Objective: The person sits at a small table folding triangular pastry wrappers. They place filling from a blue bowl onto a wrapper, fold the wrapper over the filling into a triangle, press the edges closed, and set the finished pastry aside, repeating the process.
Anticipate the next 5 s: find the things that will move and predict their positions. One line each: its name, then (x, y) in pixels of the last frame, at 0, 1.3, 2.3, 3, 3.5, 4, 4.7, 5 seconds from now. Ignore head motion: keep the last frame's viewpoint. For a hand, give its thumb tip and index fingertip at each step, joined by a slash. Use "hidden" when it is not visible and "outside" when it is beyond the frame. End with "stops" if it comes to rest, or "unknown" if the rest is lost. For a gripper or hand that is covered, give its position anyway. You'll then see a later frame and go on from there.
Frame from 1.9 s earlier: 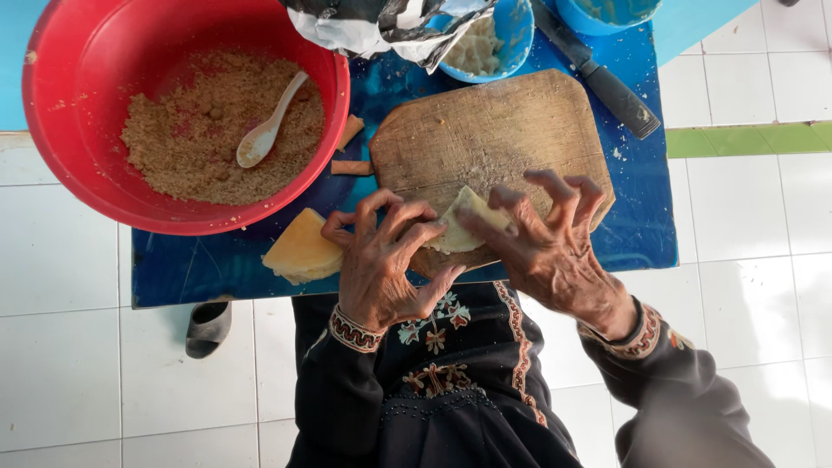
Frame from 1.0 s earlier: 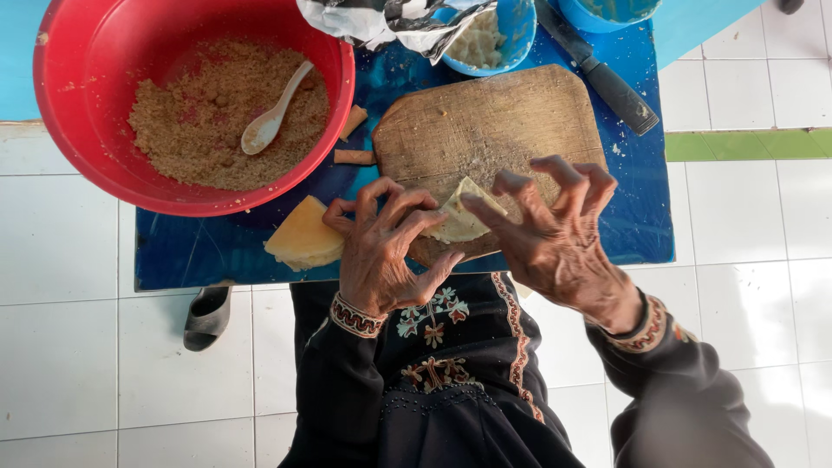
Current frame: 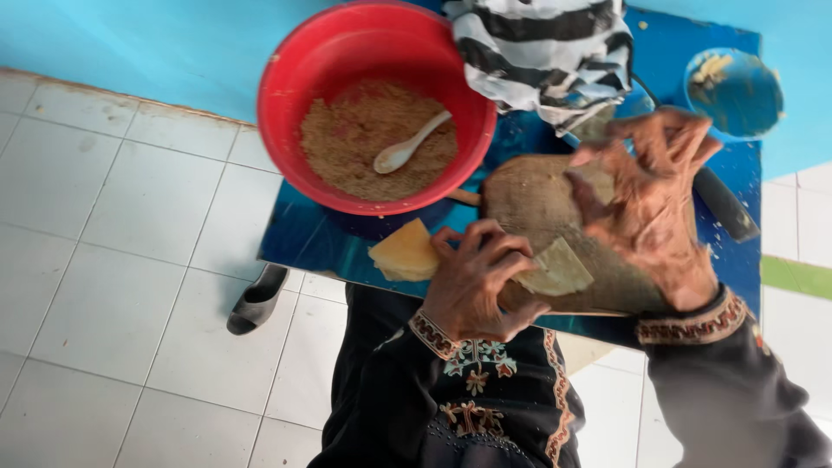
white plastic spoon: (407, 147) (425, 141) (577, 271) (482, 143) (514, 174) (462, 148) stops
left hand: (542, 311)/(530, 271) (543, 307)/(535, 268) (519, 297)/(514, 265) (508, 286)/(506, 264) (511, 280)/(506, 269) (513, 282)/(506, 276) (527, 293)/(522, 284) (533, 292)/(532, 281)
right hand: (580, 179)/(581, 160) (458, 118)/(479, 124) (620, 298)/(609, 276) (512, 195)/(504, 144) (558, 206)/(547, 188) (555, 213)/(560, 175) (570, 291)/(577, 279) (568, 288)/(577, 278)

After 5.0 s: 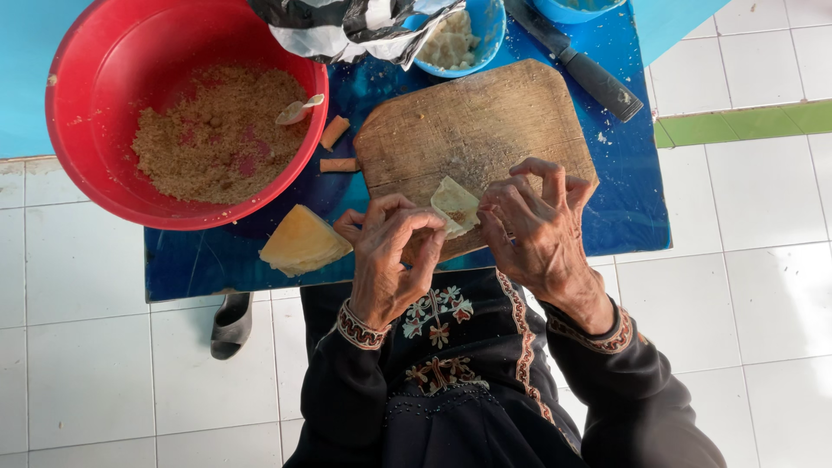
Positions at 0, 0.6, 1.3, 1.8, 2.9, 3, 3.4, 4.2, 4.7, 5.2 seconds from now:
triangular pastry wrapper: (455, 209) (447, 208) (448, 203) (446, 196) (446, 195) (448, 195) (446, 191) (436, 184) (448, 166) hidden
left hand: (444, 235)/(437, 225) (445, 247)/(440, 237) (445, 234)/(442, 220) (438, 223)/(440, 207) (435, 220)/(437, 204) (434, 219)/(436, 202) (434, 214)/(434, 197) (390, 229)/(377, 203) (296, 262)/(258, 240) (312, 259)/(266, 218)
right hand: (480, 217)/(483, 206) (462, 237)/(461, 207) (468, 248)/(452, 216) (465, 226)/(452, 208) (456, 216)/(453, 198) (459, 221)/(454, 198) (458, 217)/(451, 193) (426, 220)/(432, 162) (456, 170)/(439, 150) (348, 215)/(326, 200)

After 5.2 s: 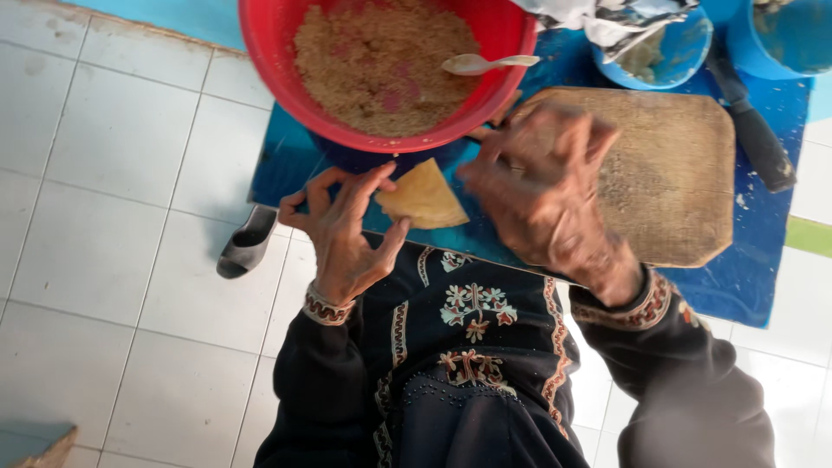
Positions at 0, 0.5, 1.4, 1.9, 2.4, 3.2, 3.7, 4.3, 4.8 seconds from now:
triangular pastry wrapper: hidden (413, 188) (571, 201) (570, 209) (574, 211) (580, 213) (577, 213) (583, 214) (572, 214)
left hand: (410, 219)/(389, 163) (421, 204)/(373, 145) (469, 222)/(456, 194) (553, 239)/(554, 208) (567, 242)/(560, 222) (548, 243)/(551, 221) stops
right hand: (476, 190)/(467, 167) (446, 204)/(444, 191) (607, 237)/(598, 209) (595, 205)/(591, 188) (479, 66)/(515, 56) (619, 110)/(626, 101) (606, 115)/(615, 94) (616, 173)/(628, 139) (581, 235)/(582, 190)

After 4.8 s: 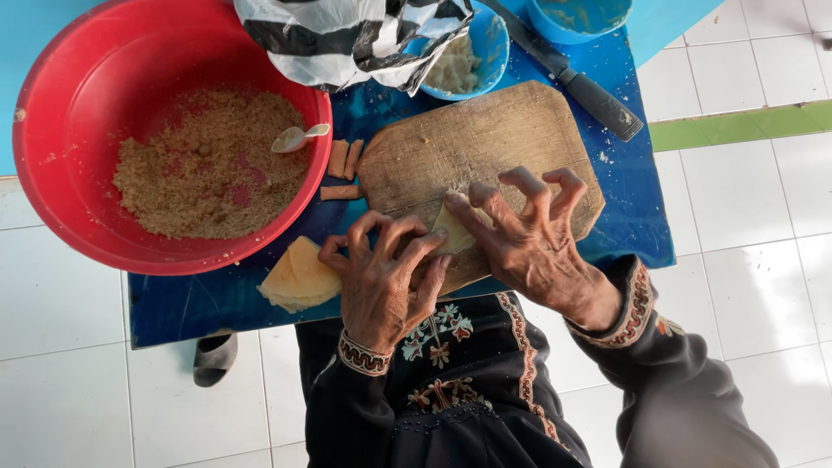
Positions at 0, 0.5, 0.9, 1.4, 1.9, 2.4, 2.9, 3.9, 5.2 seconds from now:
white plastic spoon: (299, 137) (299, 137) (299, 137) (299, 137) (299, 137) (299, 137) (299, 137) (296, 87) (486, 209)
left hand: (448, 261)/(439, 242) (449, 259)/(440, 241) (449, 260)/(440, 243) (448, 260)/(440, 242) (448, 260)/(439, 242) (449, 259)/(440, 241) (448, 255)/(441, 237) (461, 252)/(454, 226) (444, 254)/(435, 230)
right hand: (474, 238)/(452, 201) (493, 230)/(454, 198) (506, 223)/(470, 188) (489, 244)/(459, 212) (491, 240)/(452, 213) (483, 215)/(470, 199) (485, 264)/(461, 247) (311, 86)/(307, 59) (511, 203)/(502, 191)

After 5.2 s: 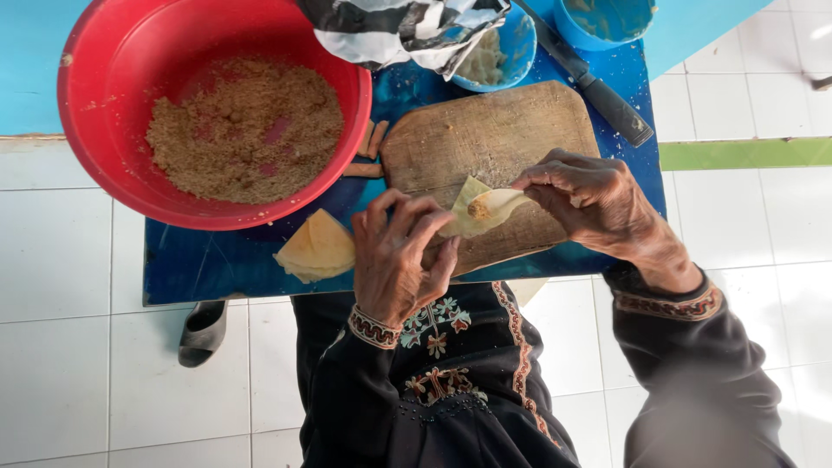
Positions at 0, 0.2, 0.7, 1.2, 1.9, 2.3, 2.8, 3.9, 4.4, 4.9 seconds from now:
white plastic spoon: (501, 200) (492, 199) (487, 202) (486, 212) (336, 141) stops
triangular pastry wrapper: (474, 212) (471, 213) (470, 213) (471, 212) (456, 227) (468, 210) (460, 208) (458, 207) (459, 202) (460, 200)
left hand: (456, 242)/(451, 217) (450, 242)/(441, 208) (448, 243)/(442, 212) (452, 242)/(444, 210) (446, 243)/(434, 223) (441, 238)/(432, 224) (437, 226)/(435, 219) (448, 233)/(453, 220) stops
right hand: (526, 196)/(518, 184) (521, 204)/(514, 187) (525, 207)/(508, 200) (529, 216)/(511, 209) (404, 177)/(379, 133) (500, 223)/(511, 197) (488, 219)/(492, 203) (475, 228)/(479, 211) (476, 248)/(471, 212) (474, 247)/(468, 212)

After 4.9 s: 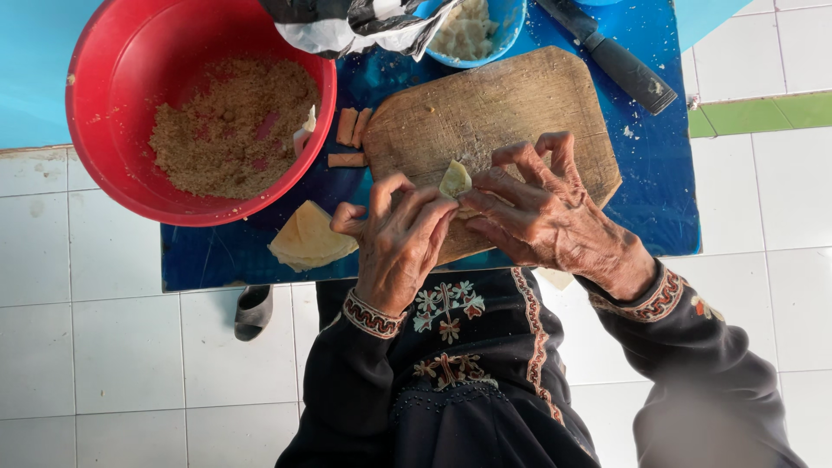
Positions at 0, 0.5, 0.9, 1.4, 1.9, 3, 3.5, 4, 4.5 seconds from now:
left hand: (449, 216)/(450, 202) (447, 213)/(449, 196) (446, 207)/(449, 193) (448, 213)/(449, 192) (449, 202)/(450, 189) (449, 203)/(446, 178) (445, 199)/(446, 174) (449, 201)/(444, 186) (444, 186)/(439, 168)
right hand: (474, 233)/(462, 196) (481, 219)/(457, 181) (465, 199)/(459, 187) (479, 217)/(462, 192) (465, 205)/(460, 187) (471, 203)/(457, 174) (472, 196)/(462, 165) (463, 203)/(465, 170) (479, 196)/(457, 164)

